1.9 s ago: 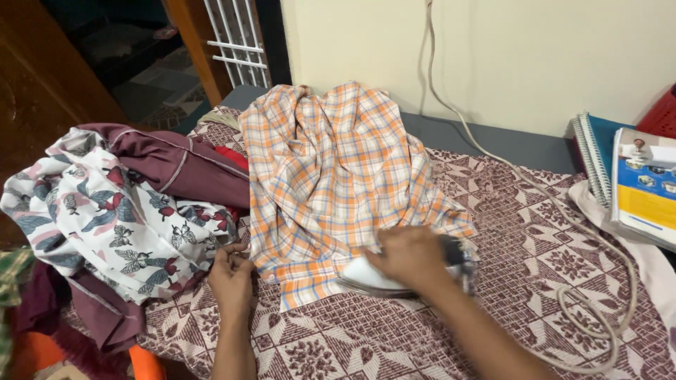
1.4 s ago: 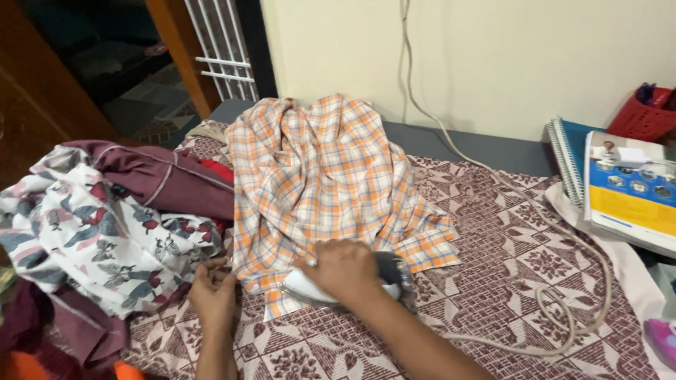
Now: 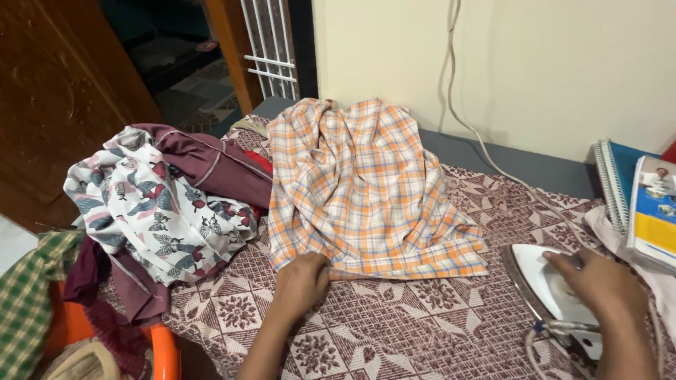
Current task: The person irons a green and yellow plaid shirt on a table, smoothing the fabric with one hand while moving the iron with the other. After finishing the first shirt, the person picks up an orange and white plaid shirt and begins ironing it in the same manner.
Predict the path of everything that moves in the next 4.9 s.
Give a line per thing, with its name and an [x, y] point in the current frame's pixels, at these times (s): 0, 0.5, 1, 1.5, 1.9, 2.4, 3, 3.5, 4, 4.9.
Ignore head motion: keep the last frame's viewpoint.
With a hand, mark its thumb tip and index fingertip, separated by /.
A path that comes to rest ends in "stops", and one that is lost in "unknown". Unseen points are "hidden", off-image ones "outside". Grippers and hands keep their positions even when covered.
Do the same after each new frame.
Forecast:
white and dark grey clothes iron: [560, 292] [448, 294] [358, 282] [361, 281] [415, 283] [467, 243] [556, 278] [547, 292] [491, 263] [461, 260]
orange and white plaid shirt: [359, 195] [357, 193] [356, 186] [352, 187] [351, 193] [346, 190] [353, 196] [351, 197] stops
left hand: [328, 271]/[326, 269] [318, 263]/[319, 258] [293, 258]/[292, 249] [295, 262]/[296, 254] [301, 267]/[299, 262] [300, 267]/[295, 264] [375, 277]/[378, 263] [417, 261]/[409, 261] [419, 265]/[410, 264] [401, 248]/[392, 245]
right hand: [546, 259]/[569, 268] [439, 299]/[459, 279] [339, 277]/[356, 256] [339, 274]/[354, 256] [397, 284]/[405, 261] [449, 234]/[464, 216] [534, 255]/[564, 247] [541, 277]/[567, 272] [468, 250]/[489, 245] [442, 259]/[454, 238]

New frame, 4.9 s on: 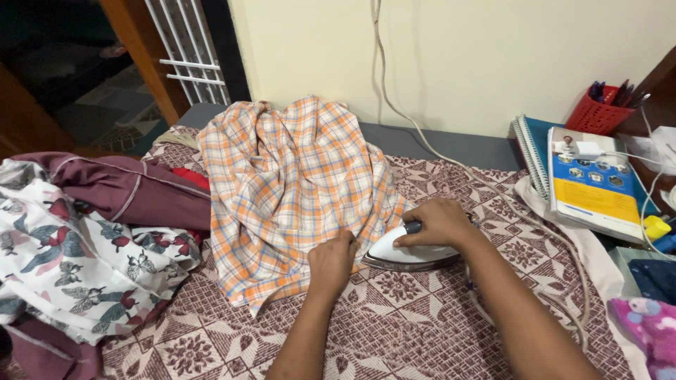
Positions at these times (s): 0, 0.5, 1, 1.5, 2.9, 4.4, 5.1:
white and dark grey clothes iron: [417, 246] [418, 250] [372, 264] [338, 280] [512, 218] stops
orange and white plaid shirt: [296, 198] [298, 195] [296, 192] [302, 192] [304, 198] [343, 221] [343, 201]
left hand: [359, 244]/[350, 242] [307, 273]/[298, 272] [286, 268]/[273, 271] [264, 269]/[255, 270] [264, 289]/[256, 281] [249, 205]/[236, 192] [436, 267]/[444, 242]
right hand: [399, 248]/[407, 224] [403, 253]/[410, 228] [349, 267]/[362, 243] [308, 282]/[330, 261] [405, 239]/[415, 205] [571, 321]/[541, 349] [464, 295]/[456, 278]

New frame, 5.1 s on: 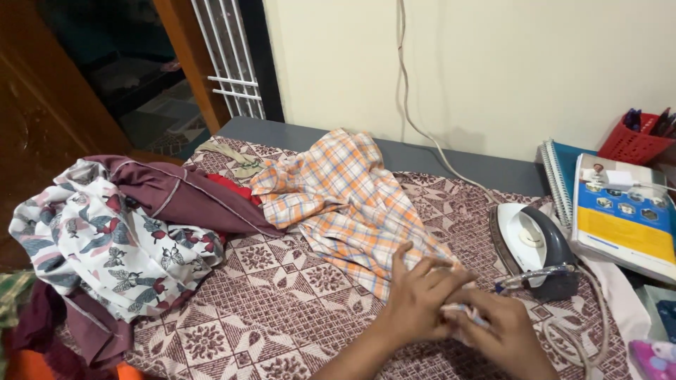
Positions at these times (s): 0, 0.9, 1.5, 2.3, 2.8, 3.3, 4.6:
white and dark grey clothes iron: [531, 248] [531, 248] [531, 248] [531, 248] [533, 249] [480, 269] [449, 232]
orange and white plaid shirt: [354, 216] [352, 232] [383, 119] [359, 212] [363, 213] [351, 210] [355, 202]
left hand: [439, 289]/[447, 263] [342, 258]/[343, 243] [306, 139]/[293, 127] [218, 275]/[231, 263] [477, 323]/[480, 286] [389, 227]/[393, 220] [359, 190]/[362, 160]
right hand: [465, 319]/[459, 301] [398, 282]/[407, 279] [469, 95]/[471, 85] [497, 308]/[483, 299] [530, 220]/[553, 215] [471, 248]/[484, 230] [445, 205]/[438, 186]

